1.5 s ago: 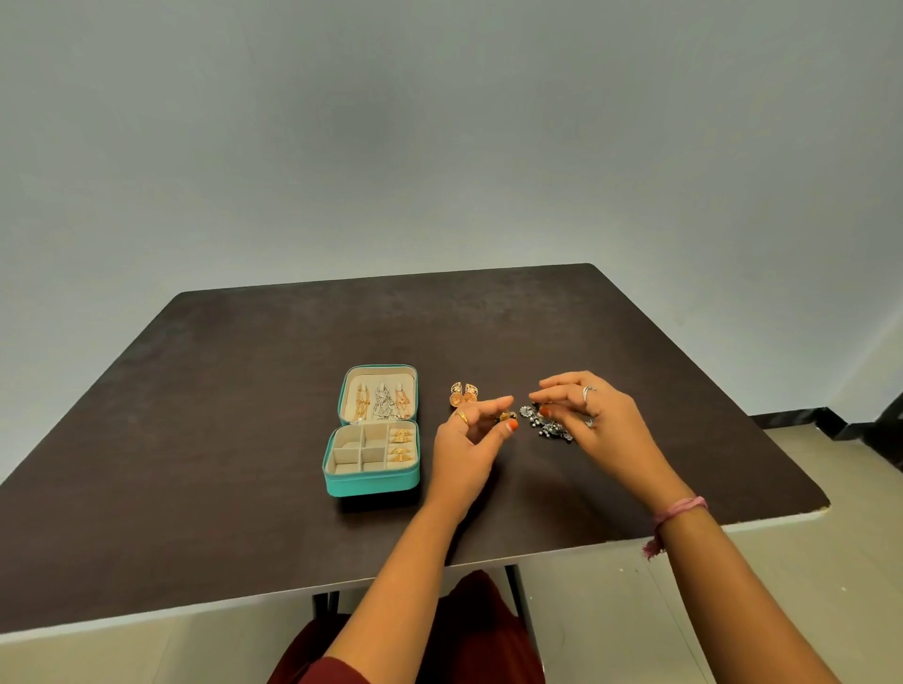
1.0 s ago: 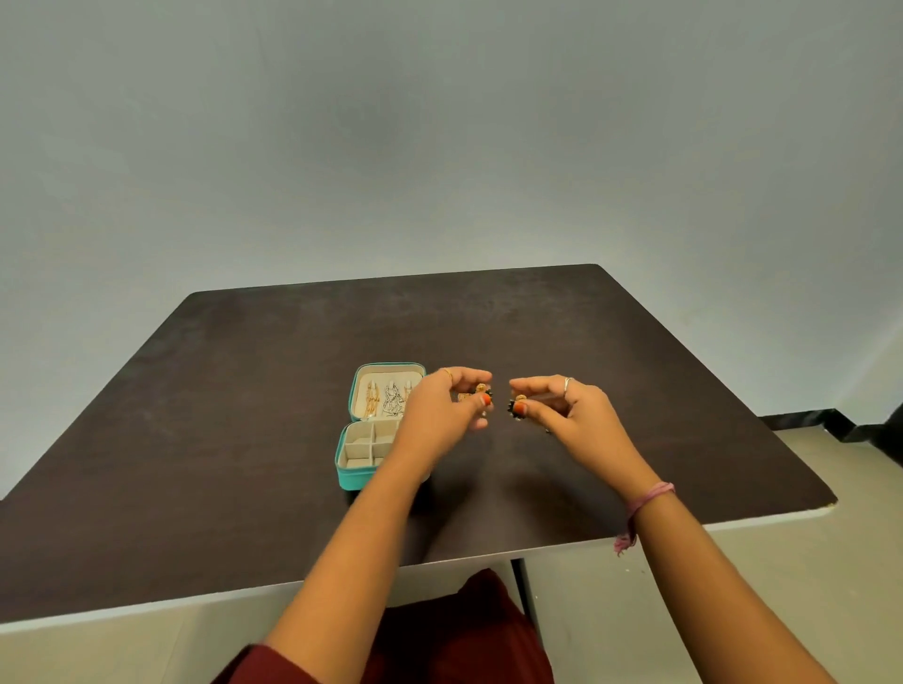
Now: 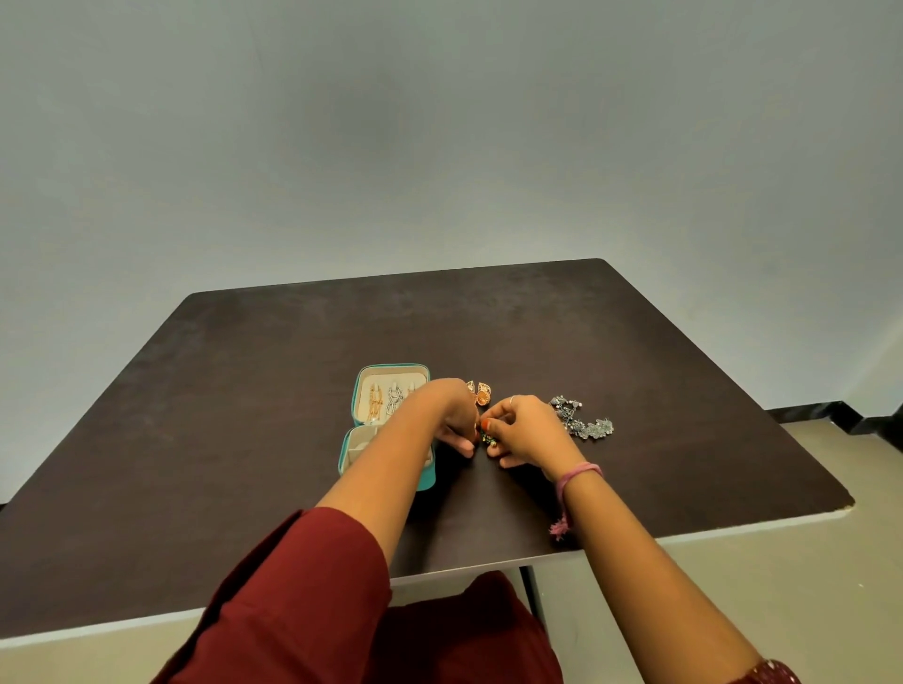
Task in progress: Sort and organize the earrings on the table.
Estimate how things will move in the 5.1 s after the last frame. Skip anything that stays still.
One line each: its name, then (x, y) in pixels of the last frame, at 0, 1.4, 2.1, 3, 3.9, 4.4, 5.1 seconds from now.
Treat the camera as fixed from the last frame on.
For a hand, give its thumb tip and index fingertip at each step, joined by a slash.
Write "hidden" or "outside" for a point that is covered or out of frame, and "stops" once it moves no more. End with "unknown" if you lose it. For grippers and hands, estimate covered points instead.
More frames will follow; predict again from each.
bright silver fan earring: (586, 430) (596, 430) (598, 433) (566, 385) (556, 401) (549, 407) (540, 391)
bright silver fan earring: (602, 427) (602, 427) (606, 432) (611, 400) (572, 402) (566, 400) (558, 397)
left hand: (468, 431)/(467, 428) (595, 439)/(600, 428) (602, 440)/(610, 413) (566, 399)/(573, 366) (562, 415)/(569, 387) (554, 417)/(551, 387) (539, 395)/(542, 385)
right hand: (485, 422)/(479, 426) (622, 433)/(609, 419) (611, 418)/(603, 421) (611, 390)/(607, 391) (571, 403)/(553, 384) (555, 399)/(555, 391) (570, 399)/(549, 390)

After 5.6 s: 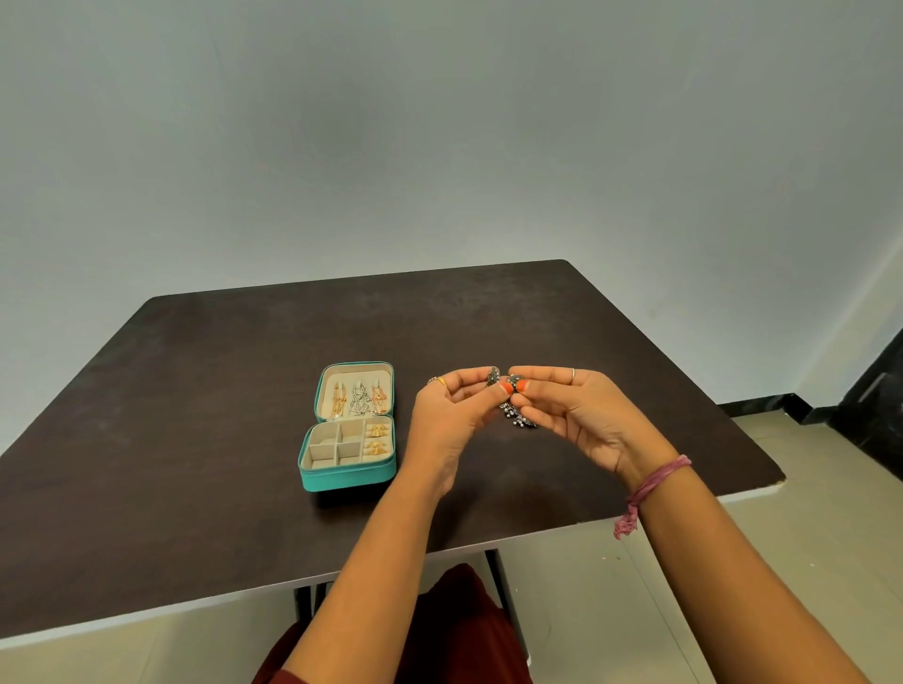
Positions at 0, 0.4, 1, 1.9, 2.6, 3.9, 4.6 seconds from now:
bright silver fan earring: (514, 384) (515, 399) (507, 387) (501, 402) (503, 365) stops
dark silver bell drop earring: hidden hidden hidden hidden hidden (511, 396) (507, 378)
left hand: (506, 385)/(498, 371) (507, 388)/(500, 377) (496, 377)/(493, 366) (495, 386)/(490, 374) (477, 365)/(479, 364) (501, 391)/(494, 399) (501, 360)/(503, 353)
right hand: (522, 387)/(509, 374) (522, 405)/(506, 386) (516, 387)/(511, 363) (505, 397)/(493, 386) (506, 367)/(500, 362) (542, 388)/(535, 380) (556, 382)/(549, 374)

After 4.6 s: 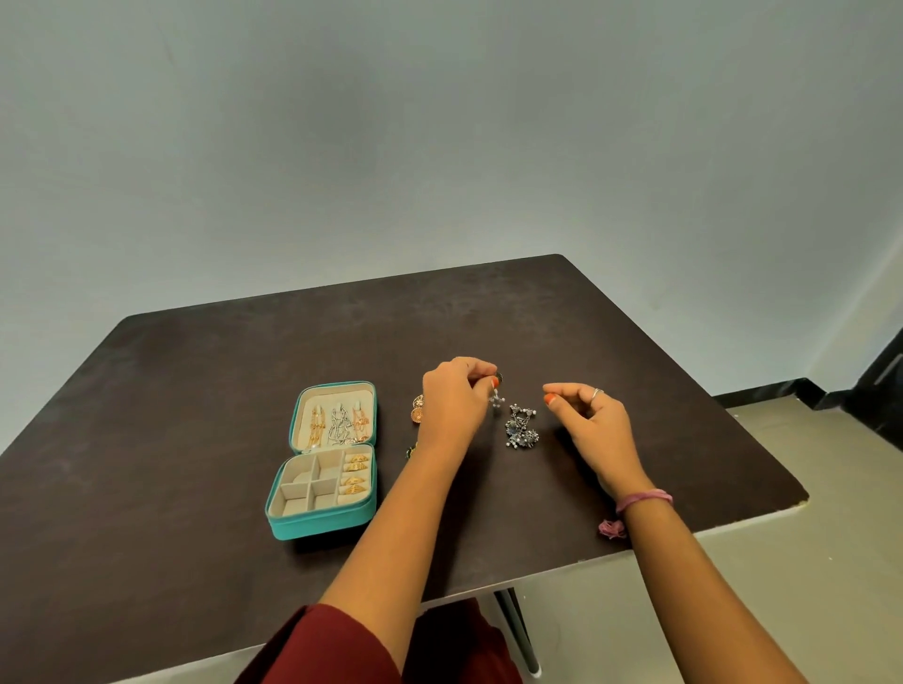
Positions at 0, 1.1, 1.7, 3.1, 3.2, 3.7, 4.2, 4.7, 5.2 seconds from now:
dark silver bell drop earring: (497, 396) (512, 378) (495, 388) (508, 400) (511, 401) (521, 396) (520, 397) (519, 395) (520, 389)
dark silver bell drop earring: hidden hidden (517, 420) (538, 394) (538, 392) (544, 389) (545, 412) (541, 425) (542, 420)
left hand: (489, 378)/(492, 369) (512, 352)/(509, 341) (499, 353)/(500, 344) (513, 422)/(509, 387) (526, 424)/(515, 386) (536, 410)/(526, 377) (535, 407)/(527, 377) (540, 409)/(525, 374) (537, 401)/(524, 367)
right hand: (551, 398)/(543, 389) (520, 358)/(509, 348) (518, 427)/(513, 419) (548, 376)/(537, 362) (547, 372)/(537, 358) (550, 369)/(541, 354) (559, 401)/(548, 392) (544, 415)/(533, 404) (549, 405)/(541, 401)

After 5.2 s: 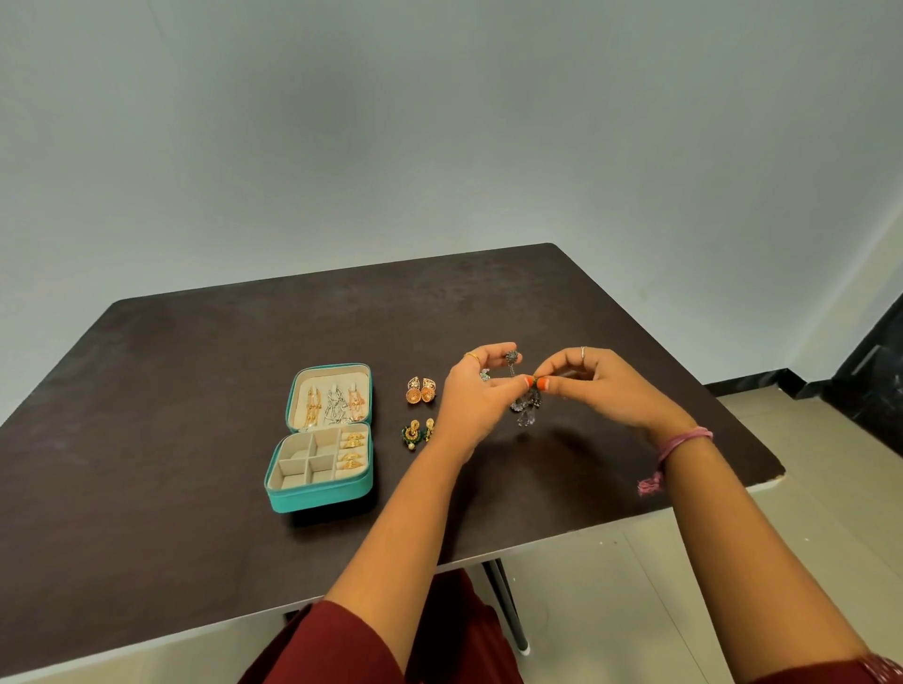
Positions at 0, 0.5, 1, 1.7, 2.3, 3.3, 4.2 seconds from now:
dark silver bell drop earring: (512, 368) (511, 373) (508, 382) (502, 374) (505, 385) (501, 374) (502, 339)
dark silver bell drop earring: (533, 398) (538, 404) (533, 404) (530, 410) (560, 401) (546, 377) (528, 333)
left hand: (529, 379)/(517, 347) (524, 392)/(513, 350) (522, 394)/(509, 358) (517, 381)/(506, 345) (516, 393)/(507, 358) (508, 355)/(507, 338) (479, 329)/(510, 308)
right hand: (540, 383)/(533, 379) (538, 381)/(530, 374) (534, 382)/(525, 381) (541, 394)/(531, 390) (574, 379)/(565, 374) (578, 338)/(543, 344) (578, 283)/(524, 302)

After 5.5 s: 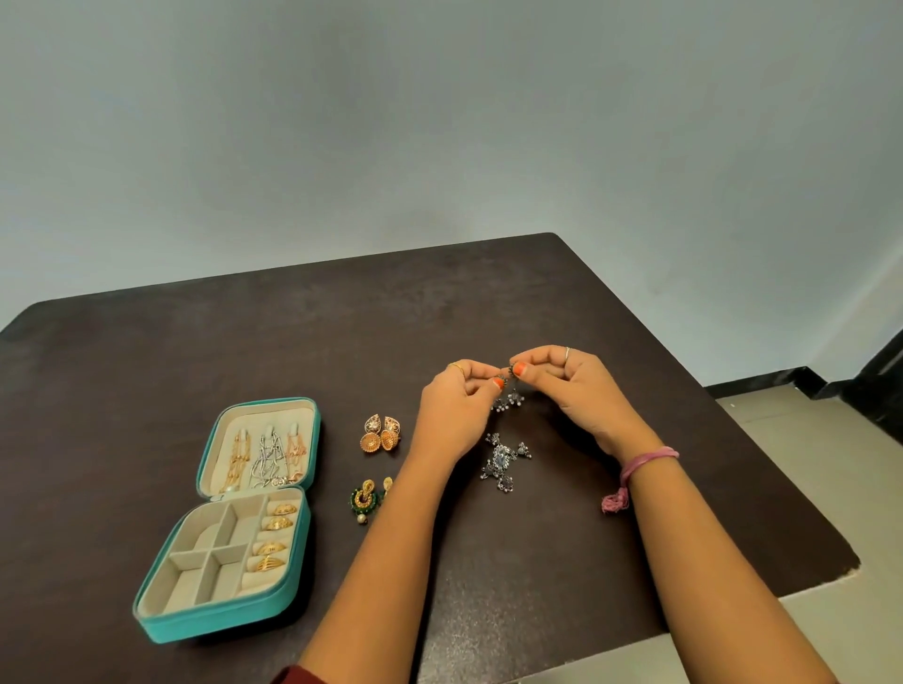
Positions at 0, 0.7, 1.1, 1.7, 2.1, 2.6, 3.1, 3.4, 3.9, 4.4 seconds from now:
long silver round-stud earring: (498, 465) (498, 465) (498, 465) (498, 465) (500, 465) (502, 465) (505, 465) (502, 470) (497, 477) (483, 480)
long silver round-stud earring: (511, 454) (511, 454) (511, 454) (511, 454) (508, 445) (509, 449) (537, 437) (559, 442) (556, 446) (545, 473)
left hand: (497, 377)/(502, 376) (491, 380)/(501, 377) (473, 383)/(486, 376) (494, 477)/(496, 464) (524, 480)/(518, 447) (515, 482)/(508, 456) (502, 478)/(492, 447) (527, 476)/(524, 450) (516, 473)/(512, 440) (485, 471)/(488, 444)
right hand: (516, 370)/(510, 364) (516, 377)/(508, 384) (529, 378)/(519, 370) (536, 455)/(520, 443) (519, 448)/(501, 442) (517, 439)/(510, 444) (550, 418)/(541, 416) (571, 417)/(556, 418) (565, 434)/(553, 428) (551, 447)/(539, 425)

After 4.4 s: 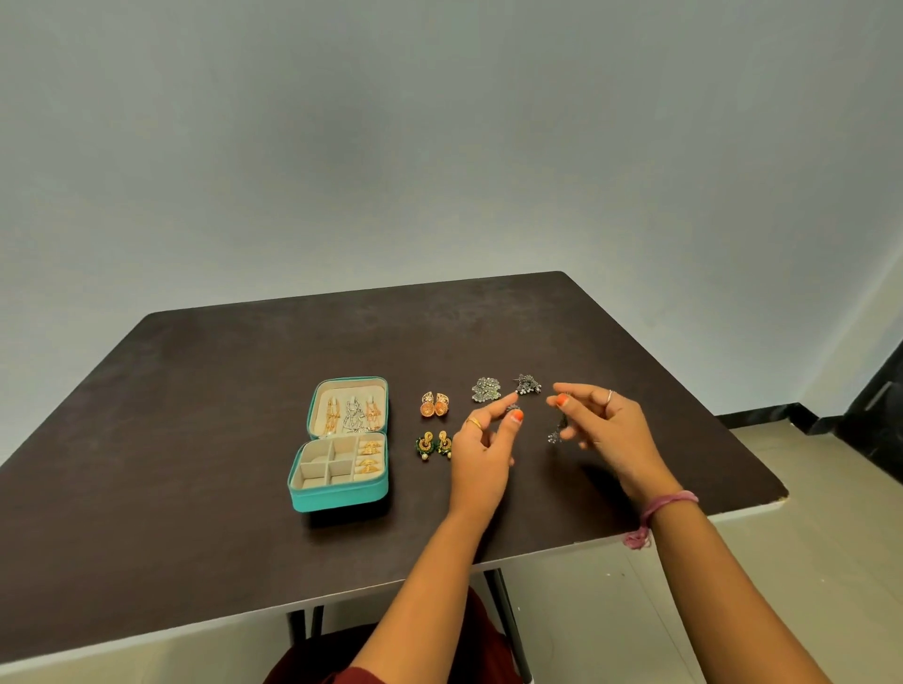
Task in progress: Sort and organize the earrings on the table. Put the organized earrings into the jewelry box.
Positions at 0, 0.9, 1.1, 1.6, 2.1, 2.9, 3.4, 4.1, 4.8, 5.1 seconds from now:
long silver round-stud earring: (514, 426) (513, 378) (517, 396) (506, 392) (499, 396) (497, 412) (498, 425) (499, 437) stops
long silver round-stud earring: (557, 424) (538, 397) (541, 394) (535, 389) (533, 388) (517, 412) (510, 432) stops
left hand: (517, 411)/(519, 392) (503, 395)/(515, 350) (507, 371)/(516, 349) (478, 354)/(508, 350) (468, 365)/(505, 362) (474, 420)/(500, 385) (477, 434)/(499, 401) (482, 428)/(498, 416) (495, 424)/(499, 420) (498, 423)/(505, 426)
right hand: (562, 400)/(553, 386) (545, 360)/(535, 353) (549, 358)/(536, 358) (584, 318)/(529, 352) (595, 320)/(525, 359) (556, 369)/(512, 390) (539, 392)/(503, 406) (526, 401)/(502, 418) (533, 393)/(501, 419) (536, 391)/(502, 418)

